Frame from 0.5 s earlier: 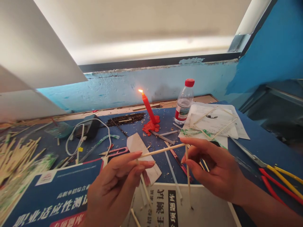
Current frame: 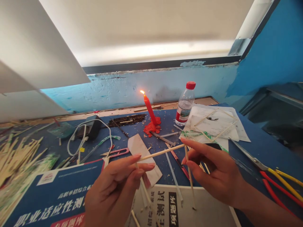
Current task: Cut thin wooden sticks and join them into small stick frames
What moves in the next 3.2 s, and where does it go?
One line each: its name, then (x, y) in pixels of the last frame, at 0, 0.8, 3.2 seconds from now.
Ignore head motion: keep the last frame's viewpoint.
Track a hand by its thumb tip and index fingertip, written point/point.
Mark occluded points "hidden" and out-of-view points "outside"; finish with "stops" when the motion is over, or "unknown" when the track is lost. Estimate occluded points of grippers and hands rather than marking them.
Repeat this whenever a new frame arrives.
L-shaped joined wooden sticks: (159, 153) (160, 156) (170, 174)
single thin wooden stick: (190, 175) (191, 176) (198, 184)
right hand: (189, 163)/(183, 140) (191, 160)/(185, 143) (198, 163)/(191, 162)

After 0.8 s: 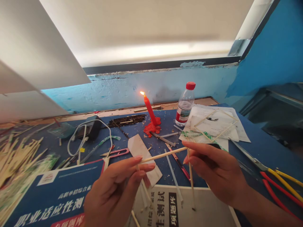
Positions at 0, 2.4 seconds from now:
L-shaped joined wooden sticks: (160, 156) (170, 174)
single thin wooden stick: (191, 177) (198, 184)
right hand: (191, 160)/(185, 143) (198, 163)/(191, 163)

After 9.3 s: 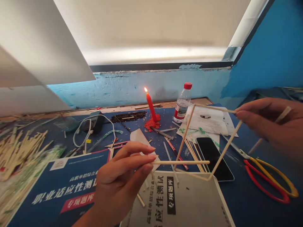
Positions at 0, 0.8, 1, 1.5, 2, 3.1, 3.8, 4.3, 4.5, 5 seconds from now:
L-shaped joined wooden sticks: (175, 163) (176, 168) (175, 166) (176, 168) (174, 164) (171, 158) (170, 158) (170, 156) stops
single thin wooden stick: (270, 131) (240, 160) (236, 162) (235, 161) (232, 161) (232, 167) (214, 160) (219, 168) (220, 170) (221, 171)
square wooden stick frame: (208, 142) (182, 164) (178, 167) (177, 169) (175, 171) (173, 170) stops
left hand: (150, 163)/(157, 159) (151, 166)/(156, 163) (150, 165)/(157, 161) (151, 166)/(157, 163) (149, 165)/(155, 161) (148, 163)/(151, 154) (146, 162)/(150, 156) (146, 161)/(150, 153) stops
right hand: (236, 113)/(239, 112) (207, 149)/(206, 147) (203, 155)/(203, 150) (200, 156)/(201, 151) (201, 159)/(199, 154) (199, 167)/(195, 154) (189, 159)/(184, 139) (194, 156)/(187, 150) (193, 158)/(188, 151) (194, 158)/(187, 156)

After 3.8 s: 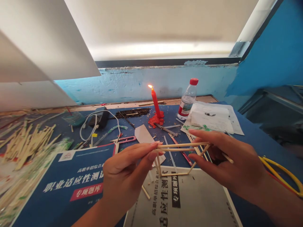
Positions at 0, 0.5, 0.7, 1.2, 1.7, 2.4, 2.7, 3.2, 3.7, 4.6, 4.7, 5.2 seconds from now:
L-shaped joined wooden sticks: (178, 150) (177, 149) (177, 149) (175, 149) (174, 147) (176, 145) stops
single thin wooden stick: (223, 153) (227, 161) (229, 163) (230, 164) (233, 164) (233, 159) (235, 161) (233, 159) stops
left hand: (153, 154)/(158, 147) (153, 153)/(158, 145) (153, 152)/(158, 144) (152, 151)/(158, 143) (155, 152)/(156, 138) (158, 157)/(162, 148) (157, 156)/(161, 144) (159, 156)/(160, 144) (160, 156)/(159, 146) (162, 158)/(161, 164) (161, 158)/(161, 163) (163, 157)/(160, 167)
right hand: (196, 153)/(191, 132) (200, 150)/(194, 143) (200, 152)/(195, 144) (200, 151)/(195, 149) (203, 151)/(195, 148) (203, 149)/(197, 145) stops

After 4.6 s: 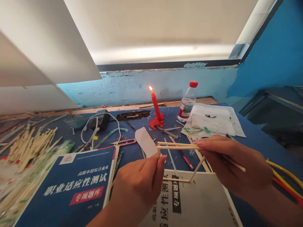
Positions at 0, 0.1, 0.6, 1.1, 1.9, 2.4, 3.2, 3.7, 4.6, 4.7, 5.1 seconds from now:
left hand: (162, 161)/(162, 168) (161, 161)/(161, 166) (163, 160)/(160, 170) (163, 160)/(160, 170) (163, 161)/(161, 170) (161, 163)/(161, 152) (155, 159)/(159, 138) (155, 159)/(158, 140) (156, 160)/(161, 141) (156, 160)/(159, 140) (155, 158)/(158, 139)

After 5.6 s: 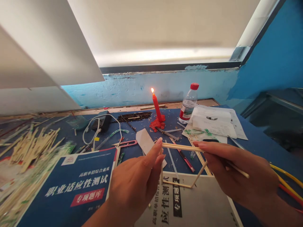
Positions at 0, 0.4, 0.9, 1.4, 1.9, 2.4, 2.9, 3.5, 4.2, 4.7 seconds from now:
L-shaped joined wooden sticks: (179, 148) (180, 149) (180, 150) (179, 154) (183, 156) stops
single thin wooden stick: (236, 168) (235, 168) (235, 166) (236, 171) (233, 167) (222, 173) (215, 191) (203, 170) (203, 171) (199, 167)
left hand: (157, 161)/(162, 142) (151, 157)/(162, 145) (153, 155)/(163, 148) (156, 157)/(163, 155) (155, 156)/(162, 154) (154, 156)/(160, 154) stops
right hand: (207, 152)/(200, 150) (205, 155)/(199, 149) (206, 154)/(200, 149) (207, 158)/(200, 149) (206, 162)/(199, 148) (231, 149)/(217, 158) (222, 164)/(221, 153) (208, 159)/(212, 149) (207, 158)/(207, 150) (207, 157)/(209, 149)

